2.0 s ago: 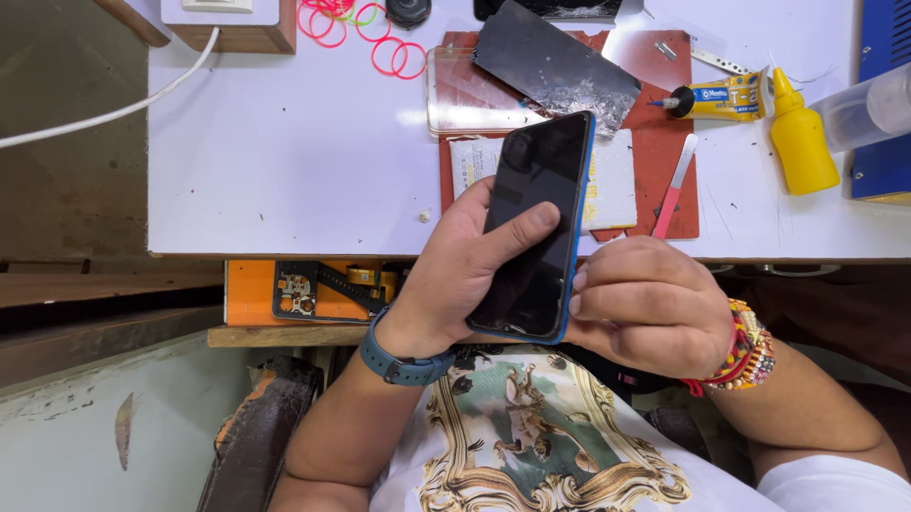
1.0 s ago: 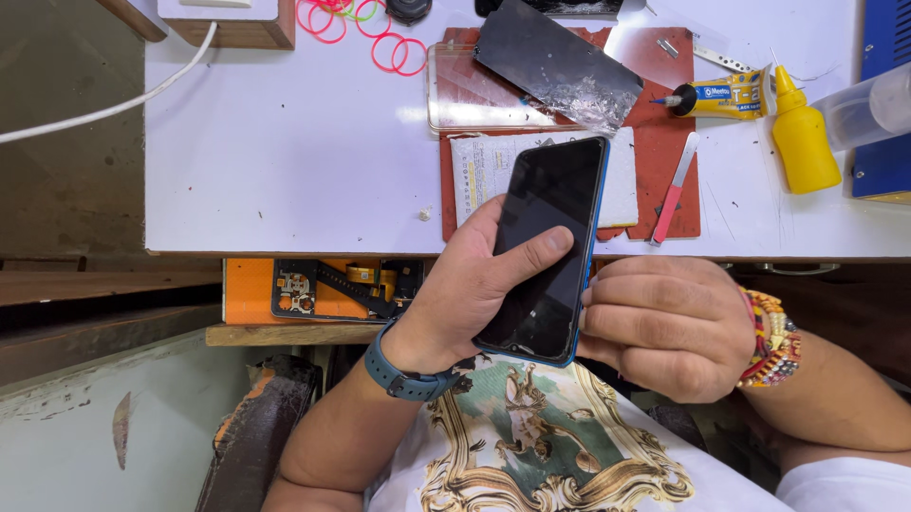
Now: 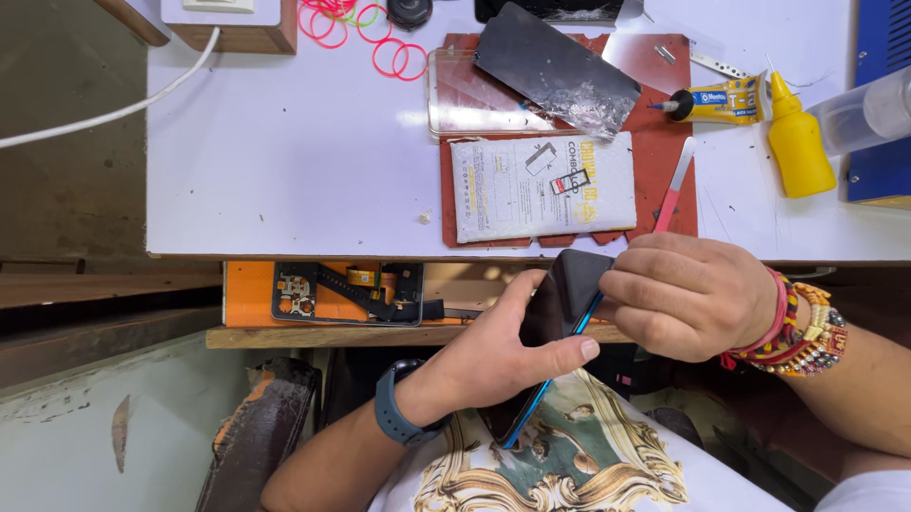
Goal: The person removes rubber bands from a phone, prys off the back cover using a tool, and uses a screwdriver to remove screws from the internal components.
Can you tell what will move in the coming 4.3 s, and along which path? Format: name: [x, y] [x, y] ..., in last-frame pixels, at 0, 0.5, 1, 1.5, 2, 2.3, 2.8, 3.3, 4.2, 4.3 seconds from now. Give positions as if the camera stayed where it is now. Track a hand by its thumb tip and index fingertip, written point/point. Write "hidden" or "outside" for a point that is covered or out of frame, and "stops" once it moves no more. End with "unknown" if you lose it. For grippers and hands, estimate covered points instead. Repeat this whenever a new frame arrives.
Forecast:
smartphone body: [548, 341] [547, 356] [549, 351] [593, 331] [592, 346] [564, 337] [522, 348] [514, 339] [528, 343] [524, 339]
blue phone back cover: hidden hidden [553, 354] [579, 354] [606, 353] [567, 340] [525, 349] [515, 341] [529, 344] [525, 340]
left hand: [592, 352]/[563, 278] [584, 350]/[580, 329] [564, 330]/[587, 353] [593, 360]/[607, 315] [581, 407]/[607, 318] [526, 351]/[558, 262] [471, 314]/[566, 327] [460, 291]/[554, 276] [488, 277]/[579, 303] [478, 273]/[567, 284]
right hand: [609, 311]/[630, 299] [589, 327]/[649, 289] [597, 329]/[663, 275] [612, 340]/[678, 311] [606, 358]/[678, 303] [577, 336]/[629, 298] [529, 387]/[542, 355] [568, 338]/[613, 309] [543, 323]/[559, 238] [586, 244]/[633, 204]

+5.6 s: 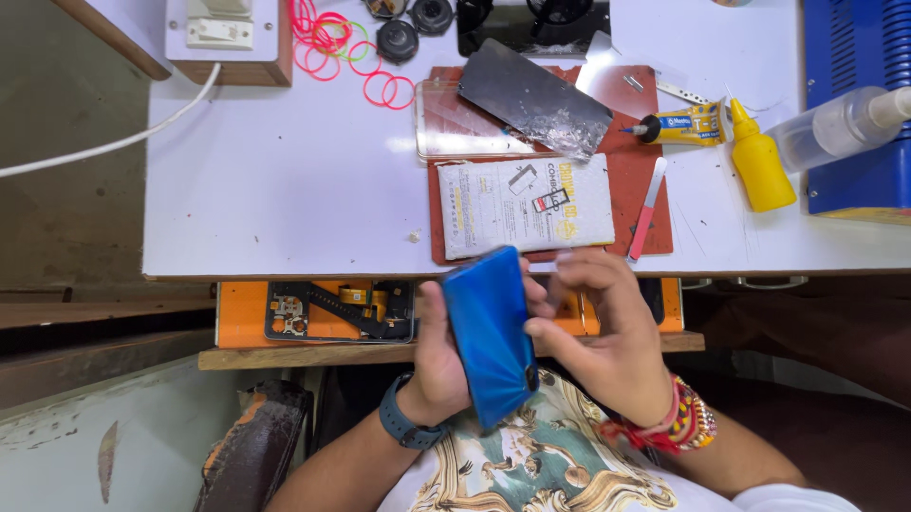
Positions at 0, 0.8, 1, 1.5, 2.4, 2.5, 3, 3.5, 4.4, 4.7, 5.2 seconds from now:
smartphone body: [490, 336] [564, 357] [554, 345] [569, 350] [576, 405] [577, 408] [569, 345] [578, 341] [568, 325] [526, 365] [491, 236]
blue phone back cover: [491, 336] [565, 358] [557, 346] [572, 350] [596, 415] [600, 416] [573, 343] [582, 341] [579, 327] [525, 376] [495, 232]
left hand: [415, 282]/[521, 264] [524, 311]/[599, 364] [510, 344]/[585, 346] [509, 386]/[585, 357] [518, 455]/[585, 365] [525, 456]/[583, 366] [533, 364]/[577, 346] [549, 357]/[569, 341] [558, 343]/[562, 332] [535, 317]/[560, 350] [423, 225]/[511, 191]
right hand: [529, 335]/[556, 281] [605, 314]/[599, 267] [592, 329]/[625, 283] [586, 355]/[629, 308] [615, 402]/[690, 361] [618, 403]/[695, 373] [588, 366]/[617, 325] [593, 347]/[622, 327] [612, 345]/[608, 320] [597, 336]/[567, 303] [549, 325]/[563, 253]

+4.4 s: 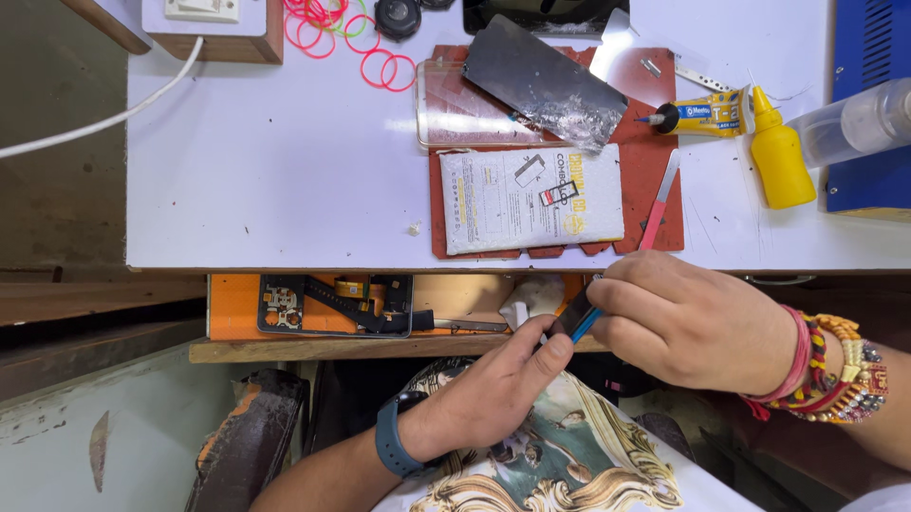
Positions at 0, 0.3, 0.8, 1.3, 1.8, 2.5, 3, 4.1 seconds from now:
smartphone body: [572, 324] [528, 364] [493, 232] [451, 237] [449, 242] [499, 245] [523, 217] [524, 204]
blue phone back cover: [584, 326] [527, 376] [498, 228] [452, 237] [454, 242] [500, 248] [523, 217] [532, 178]
SIM card tray: [558, 193] [558, 193] [558, 193] [562, 201] [553, 151] [483, 121] stops
left hand: [561, 342]/[565, 329] [538, 314]/[563, 346] [422, 221]/[514, 184] [427, 204]/[465, 202] [459, 246]/[449, 210] [507, 245]/[519, 192] [520, 213]/[523, 164] [450, 195]/[479, 164]
right hand: [618, 346]/[614, 321] [602, 338]/[572, 303] [552, 326]/[569, 252] [573, 213]/[567, 182] [551, 165]/[553, 131] [568, 265]/[529, 178] [577, 250]/[560, 164] [609, 207]/[612, 141]

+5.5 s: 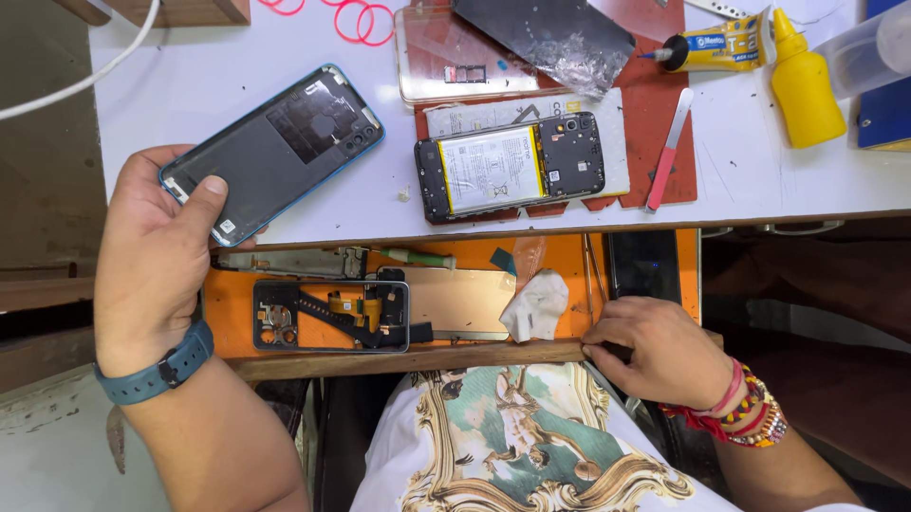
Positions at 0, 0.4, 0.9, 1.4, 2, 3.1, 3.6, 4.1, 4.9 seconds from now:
blue phone back cover: [273, 154] [284, 168] [278, 167] [294, 158] [285, 165] stops
damaged dark grey display panel: [544, 31] [544, 31] [544, 19] outside outside stops
yellow glue tube: [712, 47] [712, 47] [712, 47] [712, 47] [723, 18] outside stops
red screwdriver: hidden hidden hidden hidden hidden hidden hidden outside [600, 87]
wooden drawer with orange lining: [455, 319] [454, 300] stops
left hand: [220, 174]/[201, 151] [236, 189]/[211, 158] [249, 209]/[184, 150] [303, 210]/[252, 143] [358, 220]/[335, 165] [431, 252]/[435, 227] [456, 261]/[465, 234] [508, 253]/[519, 216] [544, 258]/[561, 195]
right hand: [594, 353]/[592, 345] [609, 314]/[607, 299] [569, 115]/[582, 15] [719, 42]/outside [711, 43]/outside unknown

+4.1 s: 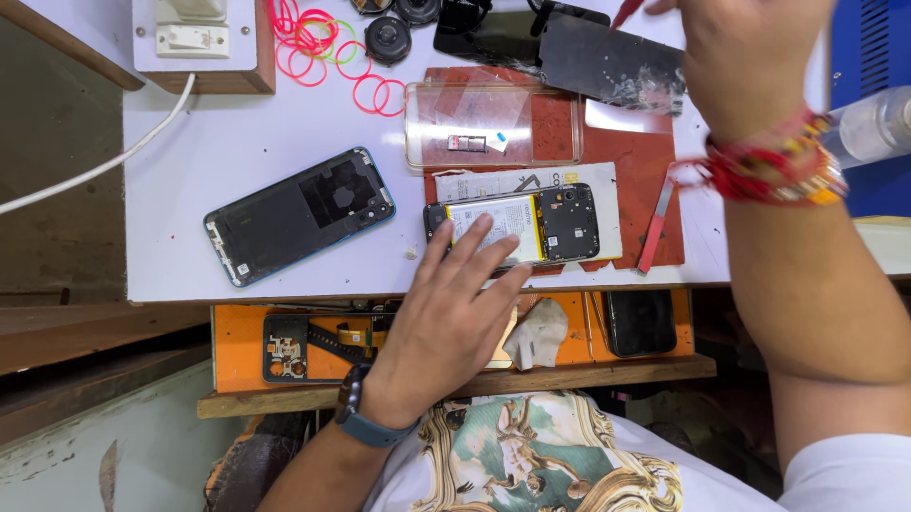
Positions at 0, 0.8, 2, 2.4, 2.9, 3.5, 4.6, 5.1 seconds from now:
red screwdriver: [626, 11] [603, 156] hidden [568, 175] [589, 184] [584, 202] [572, 208] [580, 218]
left hand: [513, 302]/[524, 267] [547, 306]/[564, 247] [546, 317]/[560, 251] [547, 290]/[551, 235] [545, 268]/[540, 213] [541, 272]/[540, 217] stops
right hand: [683, 12]/outside [594, 165]/[600, 130] [579, 186]/[580, 161] [589, 183]/[579, 168] [596, 189]/[609, 181] [577, 212]/[604, 197] [594, 221]/[581, 201] [588, 225]/[580, 200]

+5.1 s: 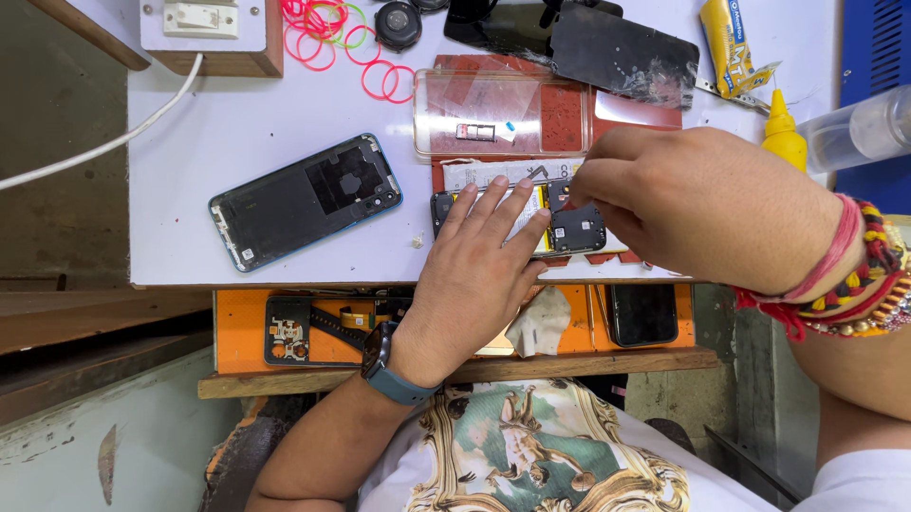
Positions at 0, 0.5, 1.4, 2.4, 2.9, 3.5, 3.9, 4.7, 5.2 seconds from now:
red screwdriver: [589, 212] [597, 222] [589, 225] [635, 183] [624, 185] [635, 180] [624, 182] [609, 162] [608, 163]
right hand: [597, 218]/[589, 193] [604, 241]/[597, 217] [593, 251]/[578, 208] [638, 202]/[649, 183] [616, 194]/[631, 179] [622, 204]/[619, 172] [626, 196]/[638, 179] [615, 173]/[623, 156] [617, 177]/[611, 138]

